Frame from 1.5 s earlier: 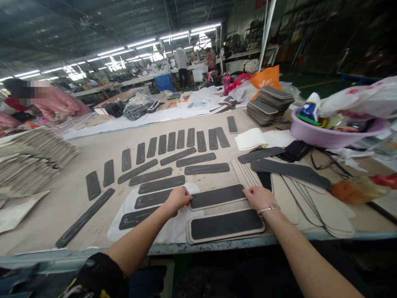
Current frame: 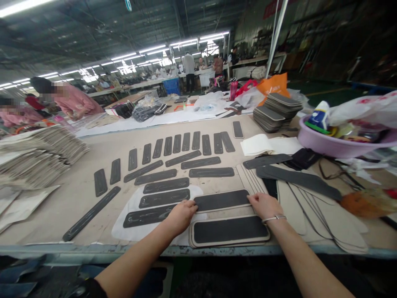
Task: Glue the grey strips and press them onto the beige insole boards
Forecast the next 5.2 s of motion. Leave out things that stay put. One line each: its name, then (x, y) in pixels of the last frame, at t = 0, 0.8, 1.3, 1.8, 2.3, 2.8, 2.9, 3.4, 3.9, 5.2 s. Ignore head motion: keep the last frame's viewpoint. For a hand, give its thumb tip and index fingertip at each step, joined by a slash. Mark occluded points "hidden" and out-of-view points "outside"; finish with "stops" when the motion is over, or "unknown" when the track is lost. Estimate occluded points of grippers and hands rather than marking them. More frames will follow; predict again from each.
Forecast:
grey strip: (222, 200) (220, 200) (219, 202) (224, 200) (217, 201) (221, 201) (221, 201) (222, 202) (235, 208) (230, 231)
beige insole board: (222, 206) (222, 206) (222, 206) (222, 206) (222, 206) (222, 206) (222, 206) (221, 208) (233, 215) (234, 239)
left hand: (192, 211)/(198, 211) (192, 210)/(197, 211) (192, 211)/(196, 213) (193, 212)/(196, 213) (191, 211)/(195, 212) (226, 223)/(222, 201) (215, 224)/(214, 203) (202, 205)/(203, 194) (214, 199)/(209, 204) (216, 249)/(219, 224)
right hand: (249, 196)/(252, 203) (249, 196)/(252, 202) (250, 196)/(253, 202) (196, 222)/(199, 200) (237, 210)/(239, 192) (237, 210)/(239, 193) (237, 210)/(238, 192) (240, 206)/(241, 189) (261, 199)/(257, 191) (289, 227)/(291, 222)

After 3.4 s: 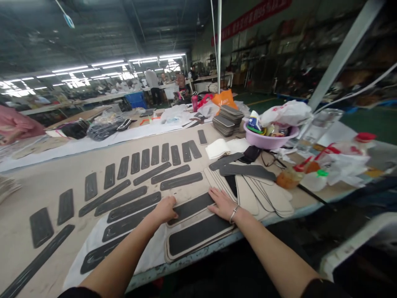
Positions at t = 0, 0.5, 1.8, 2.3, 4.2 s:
grey strip: (192, 208) (200, 209) (203, 233) stops
beige insole board: (193, 214) (201, 218) (208, 240) (208, 240) hidden
grey strip: (37, 262) (37, 262) (37, 262) (37, 262) (11, 282)
left hand: (176, 216)/(176, 205) (181, 207)/(179, 213) (191, 256)/(191, 230) (174, 266)/(180, 249) outside
right hand: (209, 207)/(209, 191) (222, 196)/(220, 189) (247, 213)/(249, 209) (254, 214)/(250, 216) unknown

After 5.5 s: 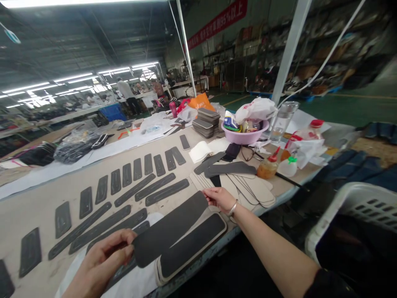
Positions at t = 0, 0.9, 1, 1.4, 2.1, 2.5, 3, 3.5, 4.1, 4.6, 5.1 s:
grey strip: (171, 228) (188, 209) (188, 209) (188, 210) (189, 208) (188, 209) (188, 209) (188, 208) (188, 210) (190, 208) (192, 206)
left hand: (135, 243)/(134, 243) (161, 221)/(162, 226) (162, 221)/(163, 226) (163, 224)/(165, 226) (163, 224)/(165, 229) (164, 224)/(166, 229) (165, 225)/(166, 227) (165, 224)/(166, 226) (156, 219)/(157, 218) (182, 234)/(182, 215) (174, 221)/(176, 211)
right hand: (204, 191)/(202, 194) (212, 192)/(211, 186) (213, 192)/(211, 186) (214, 192)/(212, 185) (213, 192)/(212, 190) (213, 191)/(212, 190) (212, 191)/(211, 191) (188, 229)/(184, 211) (198, 217)/(197, 200) (199, 216)/(197, 200) (207, 199)/(207, 186)

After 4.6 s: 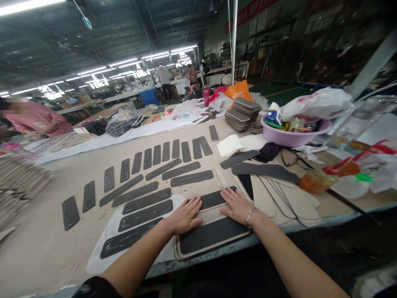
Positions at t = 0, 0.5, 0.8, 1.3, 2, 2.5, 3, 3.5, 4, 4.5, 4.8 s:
grey strip: (213, 199) (215, 198) (213, 200) (213, 200) (216, 232) stops
beige insole board: (213, 207) (218, 206) (217, 208) (219, 211) (220, 247) (222, 244) hidden hidden hidden hidden hidden
left hand: (203, 221)/(205, 203) (196, 206)/(198, 197) (195, 208)/(195, 198) (196, 204)/(198, 203) (195, 232)/(192, 235) (215, 252)/(207, 220) stops
right hand: (221, 209)/(221, 193) (232, 195)/(234, 183) (232, 195)/(236, 180) (237, 191)/(238, 189) (239, 216)/(244, 214) (231, 217)/(233, 203) (209, 251)/(207, 219) (229, 234)/(227, 210) (229, 251)/(223, 221) (254, 215)/(252, 200) (250, 218)/(249, 203)

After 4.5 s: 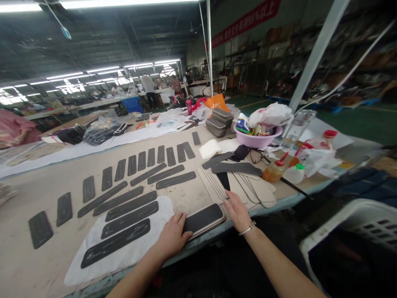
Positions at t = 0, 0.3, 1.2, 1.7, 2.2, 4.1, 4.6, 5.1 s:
grey strip: (200, 221) (200, 221) (200, 221) (200, 222) (198, 225) (205, 148) stops
stack of beige boards with grey strips: (200, 226) (200, 226) (200, 226) (201, 228) (198, 229) (206, 151) stops
left hand: (190, 231)/(186, 214) (190, 232)/(187, 218) (197, 227)/(192, 210) (194, 227)/(190, 216) (194, 230)/(189, 218) (211, 144)/(207, 145) (211, 144)/(207, 144) (232, 165)/(233, 160)
right hand: (226, 202)/(225, 191) (224, 205)/(222, 193) (199, 232)/(198, 209) (224, 201)/(223, 190) (222, 203)/(221, 191) unknown

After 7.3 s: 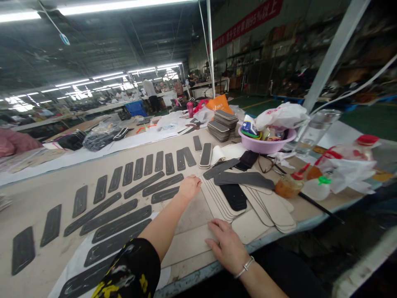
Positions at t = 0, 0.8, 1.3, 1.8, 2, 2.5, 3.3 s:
beige insole board: (189, 244) (188, 243) (184, 242) (182, 241) (182, 243) (182, 261) (182, 261)
grey strip: (163, 185) (163, 185) (163, 185) (163, 185) (164, 183) (166, 205) (183, 247)
left hand: (201, 182)/(201, 183) (147, 203)/(148, 203) (141, 198)/(141, 199) (145, 197)/(143, 200) (144, 195)/(143, 196) (125, 227)/(125, 229) (146, 257)/(144, 263)
right hand: (212, 240)/(209, 223) (220, 240)/(209, 236) (212, 237)/(209, 229) (213, 234)/(207, 228) (214, 234)/(208, 228) (219, 221)/(216, 208) (216, 231)/(216, 228)

